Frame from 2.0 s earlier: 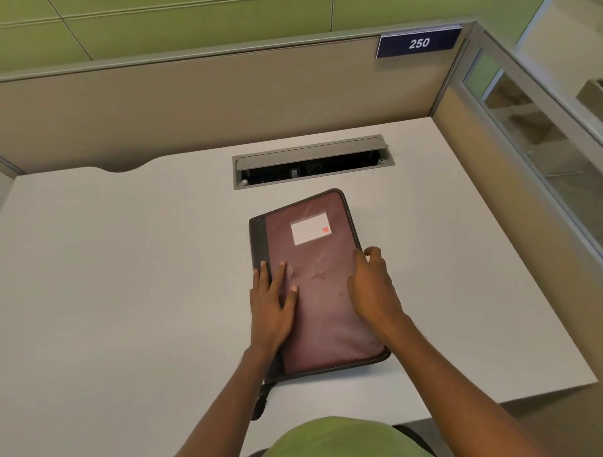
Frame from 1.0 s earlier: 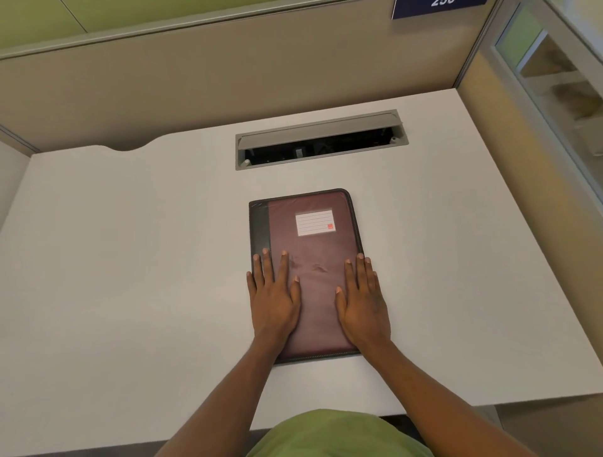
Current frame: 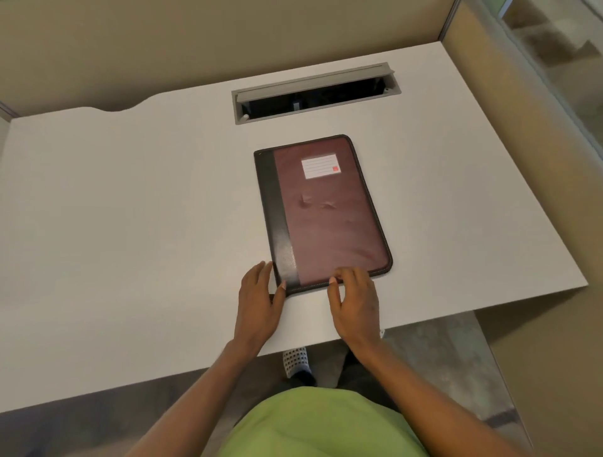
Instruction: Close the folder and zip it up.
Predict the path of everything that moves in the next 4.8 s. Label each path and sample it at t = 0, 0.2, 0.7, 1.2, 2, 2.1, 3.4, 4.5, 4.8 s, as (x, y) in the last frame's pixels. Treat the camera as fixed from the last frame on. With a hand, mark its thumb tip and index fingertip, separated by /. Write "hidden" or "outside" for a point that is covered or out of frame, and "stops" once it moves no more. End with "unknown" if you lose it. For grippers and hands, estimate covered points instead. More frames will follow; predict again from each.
left hand: (281, 284)/(268, 264) (279, 298)/(273, 283) (271, 304)/(274, 296) (269, 311)/(269, 305) (272, 312)/(270, 304) (270, 312)/(269, 306) (316, 287)/(322, 253) (326, 288)/(331, 254) (379, 275)/(393, 234)
right hand: (335, 279)/(335, 278) (308, 301)/(309, 297) (278, 315)/(284, 302) (267, 320)/(277, 312) (277, 316)/(280, 318) (279, 314)/(283, 319) (322, 294)/(325, 302) (394, 274)/(395, 283) (393, 273)/(398, 281)

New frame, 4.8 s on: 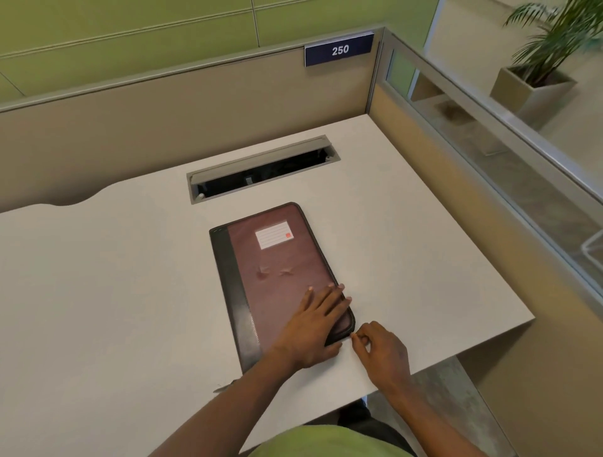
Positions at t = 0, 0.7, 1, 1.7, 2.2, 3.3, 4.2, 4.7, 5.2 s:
left hand: (341, 342)/(347, 298) (345, 336)/(350, 308) (346, 335)/(351, 302) (356, 325)/(356, 304) (303, 219)/(280, 199) (312, 214)/(292, 199) (310, 213)/(294, 199) unknown
right hand: (355, 337)/(360, 346) (361, 324)/(367, 330) (358, 306)/(362, 309) (330, 253)/(334, 255) (329, 260)/(328, 257) (307, 205)/(308, 204) (237, 215)/(239, 213) (227, 217)/(222, 213) (268, 196)/(267, 182)

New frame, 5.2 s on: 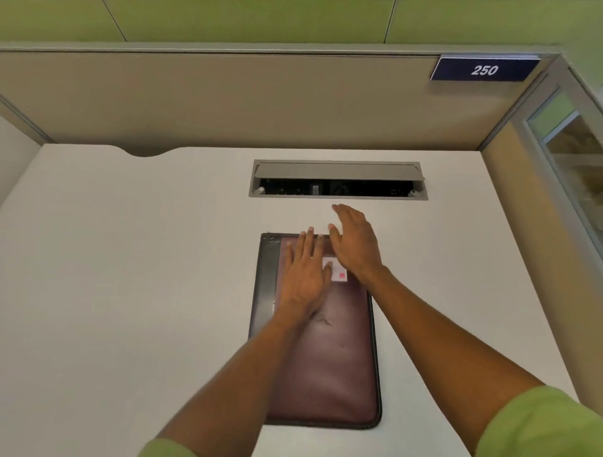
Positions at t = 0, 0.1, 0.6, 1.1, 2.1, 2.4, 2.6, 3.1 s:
maroon zip folder with black spine: (316, 320) (316, 320) (316, 322) (309, 321) (203, 264) (200, 264) (194, 264) (194, 266)
left hand: (326, 263)/(317, 238) (315, 268)/(305, 244) (280, 306)/(252, 284) (280, 308)/(259, 305) (177, 248)/(162, 247) (172, 255)/(156, 252) (167, 269)/(146, 250) (167, 307)/(154, 285)
right hand: (332, 224)/(336, 206) (336, 246)/(346, 223) (343, 327)/(372, 295) (346, 318)/(361, 302) (234, 259)/(255, 246) (235, 262)/(256, 246) (231, 270)/(244, 245) (218, 315)/(235, 289)

